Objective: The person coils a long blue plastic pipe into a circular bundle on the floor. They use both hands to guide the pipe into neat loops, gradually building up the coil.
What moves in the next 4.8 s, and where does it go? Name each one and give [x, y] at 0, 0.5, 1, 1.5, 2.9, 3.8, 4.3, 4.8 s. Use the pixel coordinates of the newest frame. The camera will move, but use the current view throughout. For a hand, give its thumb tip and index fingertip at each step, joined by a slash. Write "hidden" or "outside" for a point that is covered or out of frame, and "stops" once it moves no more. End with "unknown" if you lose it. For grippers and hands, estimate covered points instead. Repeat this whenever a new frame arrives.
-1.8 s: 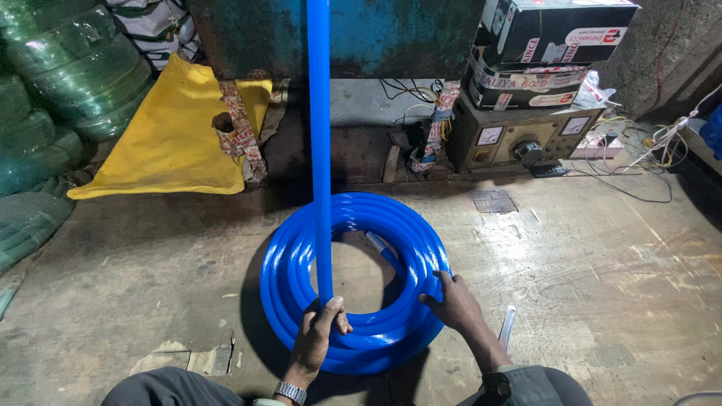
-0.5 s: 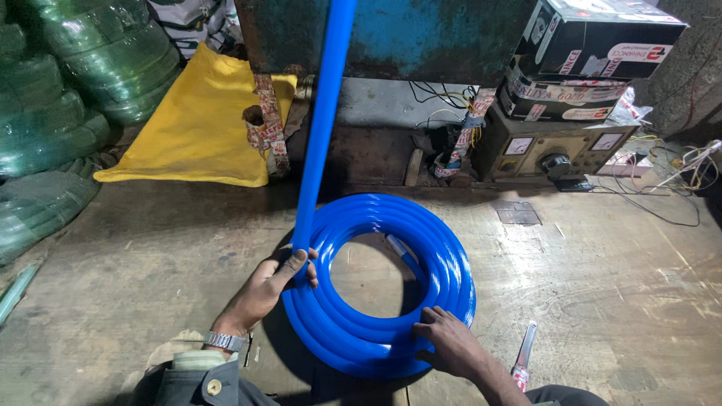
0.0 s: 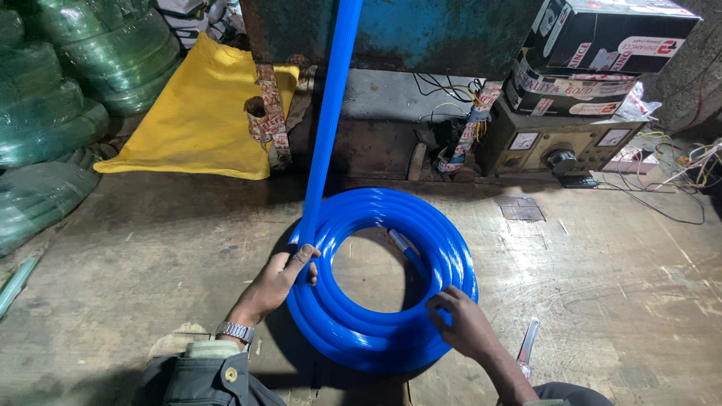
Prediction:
long blue plastic pipe: [378, 210] [379, 208] [377, 208] [375, 208] [360, 208] [356, 210] [343, 201] [350, 204]
left hand: [308, 244]/[321, 261] [305, 243]/[316, 260] [303, 245]/[301, 259] [304, 248]/[302, 250] [311, 254]/[302, 239] [313, 253]/[303, 234] [312, 254]/[307, 232] [309, 254]/[315, 238]
right hand: [433, 313]/[426, 309] [388, 353]/[384, 340] [388, 343]/[383, 339] [372, 348]/[367, 337] [346, 333]/[339, 320] [354, 164]/[356, 165] [351, 22]/[359, 3] [424, 84]/[440, 71]

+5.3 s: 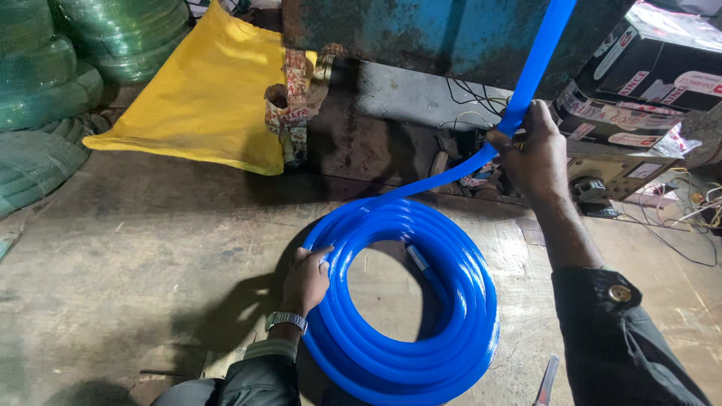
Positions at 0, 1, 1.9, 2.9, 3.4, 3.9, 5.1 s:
long blue plastic pipe: [391, 220] [399, 220] [398, 220] [402, 221] [403, 221] [411, 222] [414, 223]
left hand: [325, 263]/[331, 249] [323, 261]/[330, 248] [323, 264]/[331, 250] [323, 266]/[331, 249] [326, 278]/[324, 251] [328, 298]/[324, 257] [348, 339]/[316, 277]
right hand: [495, 130]/[519, 112] [482, 177]/[504, 162] [488, 196]/[501, 183] [492, 221]/[503, 208] [494, 236]/[510, 224] [495, 246]/[508, 232] [492, 270]/[506, 265]

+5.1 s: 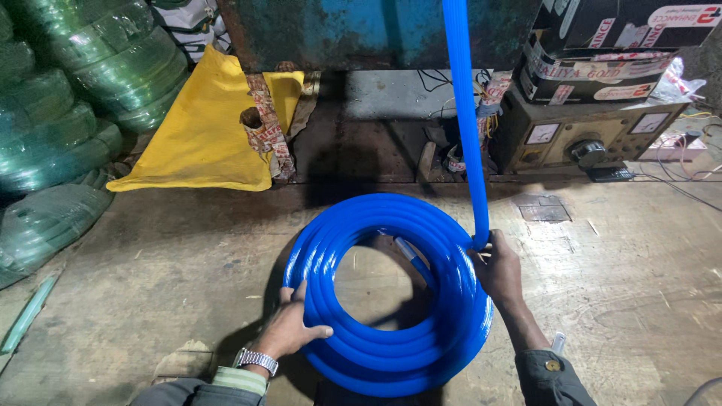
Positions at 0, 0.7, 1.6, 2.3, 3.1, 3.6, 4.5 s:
long blue plastic pipe: [384, 214] [379, 216] [375, 221] [397, 223] [388, 225] [385, 226] [404, 232]
left hand: [332, 333]/[300, 278] [309, 295]/[308, 268] [326, 298]/[332, 294] [451, 153]/[442, 153] [384, 257]/[407, 276] [397, 276]/[424, 293] [380, 230]/[407, 234]
right hand: [467, 251]/[480, 243] [469, 251]/[476, 242] [464, 301]/[476, 268] [454, 311]/[450, 286] [480, 311]/[463, 299] [457, 309]/[457, 307] [467, 314]/[472, 308]

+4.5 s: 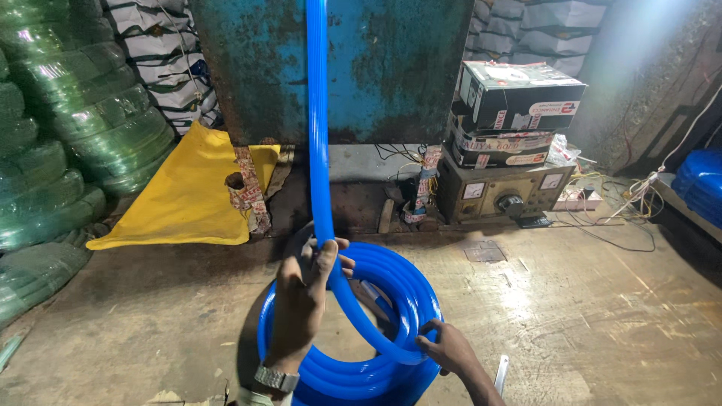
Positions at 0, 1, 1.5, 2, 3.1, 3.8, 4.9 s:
long blue plastic pipe: [357, 261] [343, 263] [343, 262] [341, 261] [338, 262] stops
left hand: [330, 242]/[350, 249] [324, 291]/[346, 292] [314, 300]/[338, 304] [314, 313]/[331, 328] [300, 314]/[299, 350] [268, 312]/[278, 335] [260, 307]/[263, 324]
right hand: [416, 335]/[421, 332] [422, 348]/[428, 344] [421, 353]/[428, 350] [416, 352]/[426, 351] outside/[390, 390] outside/[389, 391] [402, 398]/[394, 381]

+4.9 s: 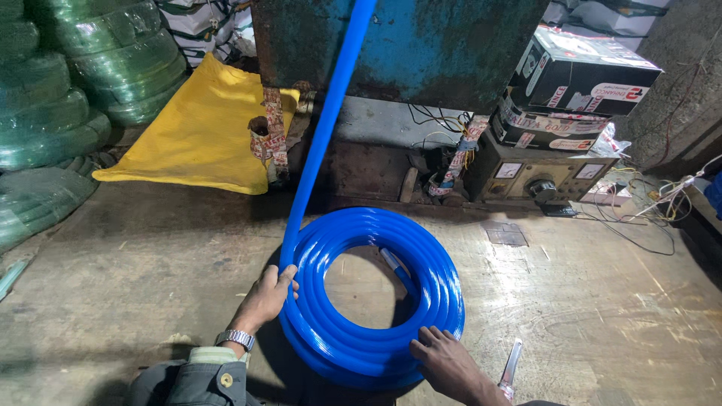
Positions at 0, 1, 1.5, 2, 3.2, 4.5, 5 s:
long blue plastic pipe: [369, 228] [367, 229] [366, 227] [364, 228] [362, 227] [353, 227] [356, 216]
left hand: [292, 264]/[292, 281] [289, 266]/[285, 278] [291, 279]/[277, 265] [291, 274]/[276, 260] [295, 276]/[288, 264] [291, 260]/[299, 247] [294, 262]/[302, 248]
right hand: [423, 368]/[417, 352] [395, 368]/[395, 363] [360, 377]/[356, 365] [355, 375]/[357, 361] [327, 358]/[325, 339] [348, 209]/[356, 205] [360, 86]/[400, 62]

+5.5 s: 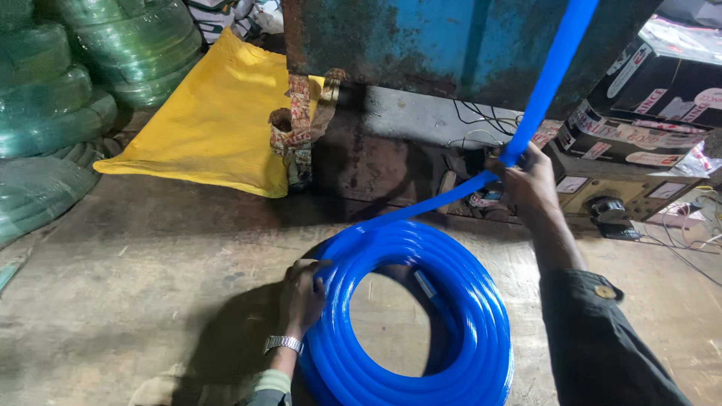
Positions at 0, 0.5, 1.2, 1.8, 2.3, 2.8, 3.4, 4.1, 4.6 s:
left hand: [316, 280]/[327, 262] [314, 283]/[326, 262] [316, 278]/[326, 263] [315, 280]/[328, 262] [313, 276]/[325, 263] [303, 266]/[307, 257] [313, 279]/[309, 270] [316, 277]/[311, 265] [314, 284]/[314, 263]
right hand: [486, 162]/[498, 153] [468, 189]/[474, 179] [469, 204]/[471, 193] [475, 218]/[475, 208] [484, 226]/[487, 215] [489, 238]/[493, 227] [484, 244]/[494, 236] [508, 234]/[516, 224] [536, 251]/[544, 238]

